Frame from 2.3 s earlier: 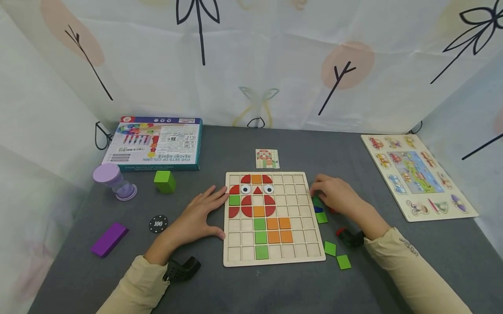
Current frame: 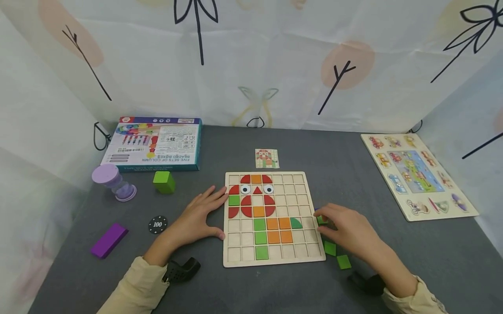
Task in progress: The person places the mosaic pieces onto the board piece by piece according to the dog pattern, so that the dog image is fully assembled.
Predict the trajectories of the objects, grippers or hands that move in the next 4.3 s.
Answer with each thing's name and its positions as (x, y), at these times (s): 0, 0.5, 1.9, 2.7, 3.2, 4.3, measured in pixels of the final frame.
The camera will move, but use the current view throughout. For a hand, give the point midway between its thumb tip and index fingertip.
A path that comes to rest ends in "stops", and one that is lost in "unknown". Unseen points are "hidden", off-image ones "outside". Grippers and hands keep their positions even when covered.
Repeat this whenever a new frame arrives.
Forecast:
light green square tile: (330, 249) (330, 249) (298, 236) stops
light green square tile: (343, 262) (343, 262) (344, 261) (312, 250) (302, 251) (301, 250)
right hand: (311, 228) (324, 254) (333, 265) (303, 254) (293, 255) (325, 213)

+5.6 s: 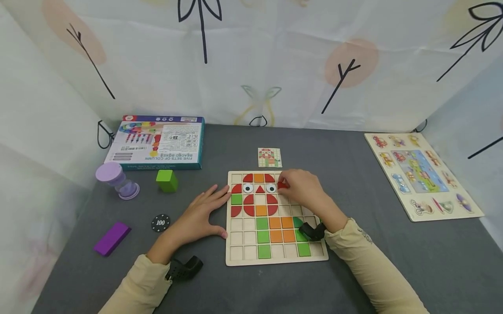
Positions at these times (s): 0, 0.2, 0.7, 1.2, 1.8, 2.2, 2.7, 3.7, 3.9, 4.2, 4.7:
light green square tile: (325, 218) (325, 218) (325, 218) (325, 218) (326, 220) (328, 223) (290, 200) (283, 199) stops
right hand: (274, 189) (273, 189) (300, 194) (323, 223) (320, 225) (321, 224) (285, 202) (321, 213) (341, 230) (341, 240) (331, 233)

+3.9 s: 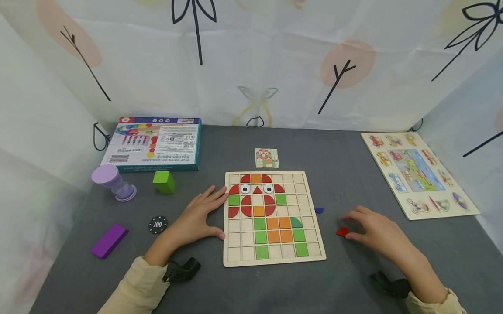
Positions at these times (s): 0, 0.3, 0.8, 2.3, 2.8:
red quarter-circle tile: (343, 232) (343, 232) (336, 229) (283, 210) (283, 210)
right hand: (339, 230) (339, 240) (328, 232) (313, 206) (315, 213)

